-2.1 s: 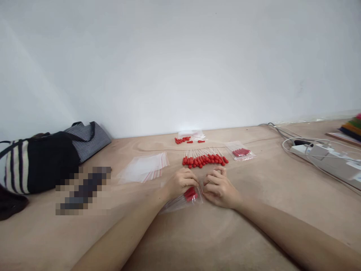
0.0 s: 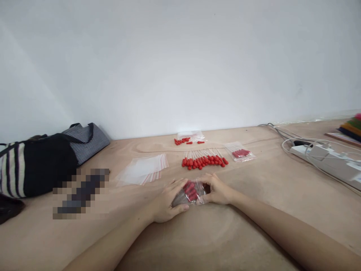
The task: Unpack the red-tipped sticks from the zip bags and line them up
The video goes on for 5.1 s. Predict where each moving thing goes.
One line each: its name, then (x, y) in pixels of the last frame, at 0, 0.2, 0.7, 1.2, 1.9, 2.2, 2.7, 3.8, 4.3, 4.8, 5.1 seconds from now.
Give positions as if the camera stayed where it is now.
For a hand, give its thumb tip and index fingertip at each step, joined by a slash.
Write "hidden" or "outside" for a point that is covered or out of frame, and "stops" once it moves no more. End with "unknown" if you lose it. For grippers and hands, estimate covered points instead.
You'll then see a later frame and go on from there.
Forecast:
clear zip bag: (187, 195) (187, 195) (187, 197) (188, 195) (183, 197) (184, 196) (179, 199) stops
bunch of red-tipped sticks: hidden hidden (194, 196) (211, 184) (211, 185) (212, 181) (210, 175) (177, 164) (176, 163) (180, 163) (180, 164)
left hand: (188, 207)/(188, 180) (189, 208)/(190, 181) (188, 207)/(189, 182) (186, 207)/(188, 183) (181, 207)/(182, 183) (179, 200)/(181, 180) (209, 169)/(208, 171) (180, 152)/(178, 153) (181, 158)/(175, 160) (186, 159)/(181, 162) (183, 161)/(180, 162)
right hand: (196, 206)/(192, 187) (196, 205)/(196, 189) (194, 203)/(193, 195) (214, 190)/(213, 186) (211, 189)/(214, 187) (215, 183)/(218, 184) (206, 172)/(210, 179) (203, 189)/(205, 189) (203, 190)/(204, 191) (204, 191)/(204, 192) (204, 192)/(204, 195)

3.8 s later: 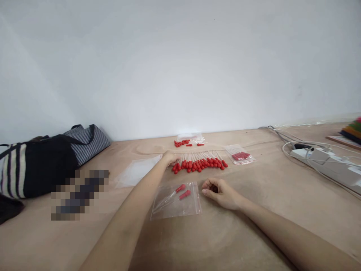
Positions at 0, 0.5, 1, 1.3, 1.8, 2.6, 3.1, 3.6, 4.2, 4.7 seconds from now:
clear zip bag: (177, 200) (177, 200) (177, 200) (177, 200) (177, 200) (179, 202) (183, 200) stops
bunch of red-tipped sticks: (177, 193) (177, 193) (177, 193) (177, 193) (177, 193) (177, 193) (177, 193) (182, 197) (183, 198) (185, 205)
left hand: (180, 154)/(178, 154) (181, 160)/(175, 161) (186, 161)/(181, 164) (183, 163)/(180, 164) (181, 162)/(181, 158) (176, 187)/(180, 180) (188, 215)/(183, 176) (188, 216)/(177, 173) (187, 216)/(180, 175) (187, 219)/(182, 178)
right hand: (202, 192)/(205, 192) (202, 193)/(204, 194) (203, 194)/(204, 195) (203, 195)/(203, 198) (204, 195)/(203, 198) (198, 196)/(194, 198) (190, 204)/(185, 187) (188, 203)/(183, 190) (187, 203)/(186, 192) (185, 212)/(185, 200)

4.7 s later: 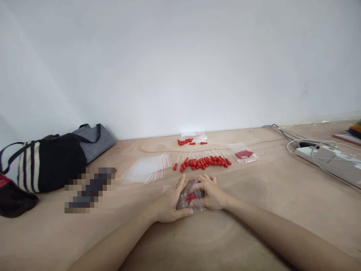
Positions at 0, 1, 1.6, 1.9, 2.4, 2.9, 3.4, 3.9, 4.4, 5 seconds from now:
clear zip bag: (189, 196) (188, 196) (149, 169) (148, 169) (143, 171) hidden hidden hidden hidden hidden
clear zip bag: (244, 152) (244, 152) (244, 152) (244, 152) (244, 152) (244, 152) (244, 152) (243, 153) (249, 148) (183, 192)
bunch of red-tipped sticks: (191, 198) (215, 188) (215, 186) (208, 186) (191, 178) (178, 164) (181, 162) (179, 163) (177, 165) (177, 165)
left hand: (191, 213)/(186, 175) (182, 195)/(184, 176) (145, 166)/(142, 167) (150, 166)/(147, 162) (193, 171)/(192, 178) (182, 157)/(179, 159) (187, 162)/(186, 161) (189, 164)/(189, 165) (177, 178)/(179, 179) (181, 192)/(185, 181)
right hand: (190, 207)/(189, 196) (216, 197)/(218, 193) (217, 192)/(221, 193) (205, 187)/(212, 192) (193, 187)/(195, 192) (195, 189)/(195, 188) (218, 163)/(217, 165) (248, 160)/(244, 153) (253, 147)/(252, 149) (200, 193)/(200, 197)

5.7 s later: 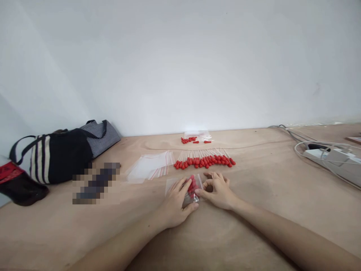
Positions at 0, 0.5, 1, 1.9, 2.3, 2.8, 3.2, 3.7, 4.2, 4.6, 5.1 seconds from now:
clear zip bag: (187, 188) (184, 197) (185, 197) (184, 197) (185, 197) (185, 196) (185, 197) (191, 189) stops
left hand: (196, 205)/(193, 179) (196, 183)/(203, 177) (202, 185)/(201, 187) (201, 182)/(200, 187) (201, 178)/(201, 184) (201, 178)/(198, 181) (202, 180)/(198, 186) (191, 196)/(191, 174) (192, 197)/(191, 174) (192, 198)/(192, 176) (192, 197)/(192, 177)

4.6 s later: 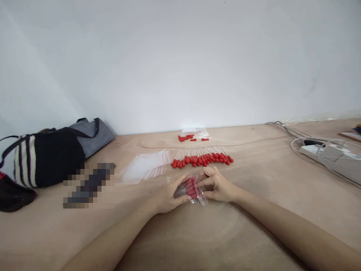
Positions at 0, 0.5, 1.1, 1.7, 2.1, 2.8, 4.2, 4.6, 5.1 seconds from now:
clear zip bag: (188, 190) (189, 190) (189, 191) (190, 190) (190, 192) (200, 197) (199, 186) stops
bunch of red-tipped sticks: hidden hidden hidden hidden hidden (201, 215) (187, 184) (179, 183) (175, 177)
left hand: (190, 198)/(190, 175) (190, 197)/(190, 176) (190, 199)/(191, 178) (190, 199)/(190, 177) (191, 201)/(190, 177) (190, 190)/(201, 199) (186, 187)/(187, 186) (180, 186)/(185, 179) (167, 183)/(171, 183)
right hand: (198, 198)/(194, 191) (194, 201)/(198, 190) (197, 203)/(199, 191) (199, 199)/(203, 192) (199, 202)/(202, 195) (212, 188)/(206, 182) (206, 196)/(211, 192) stops

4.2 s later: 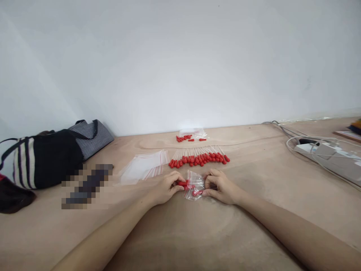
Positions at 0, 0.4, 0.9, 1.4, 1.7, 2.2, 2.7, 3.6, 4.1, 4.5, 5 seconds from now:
bunch of red-tipped sticks: (184, 184) (176, 183) (172, 177) (176, 162) (178, 162) (176, 162) (174, 162) (174, 162) (174, 162) hidden hidden
bunch of red-tipped sticks: (196, 191) (196, 191) (196, 191) (196, 191) (196, 191) (196, 191) (193, 189) (177, 188) (148, 169) (171, 159) (173, 161)
left hand: (183, 187)/(184, 186) (177, 186)/(182, 179) (164, 183)/(168, 183) (180, 159)/(181, 164) (182, 159)/(178, 161) (179, 169)/(180, 159) (187, 189)/(193, 184) (179, 191)/(178, 192) (149, 171)/(146, 173) (172, 158)/(171, 160) (177, 171)/(174, 172)
right hand: (203, 195)/(208, 191) (203, 194)/(209, 190) (203, 195)/(208, 190) (203, 194)/(208, 190) (203, 195)/(208, 190) (203, 195)/(208, 190) (205, 193)/(206, 192) (206, 191)/(208, 182) stops

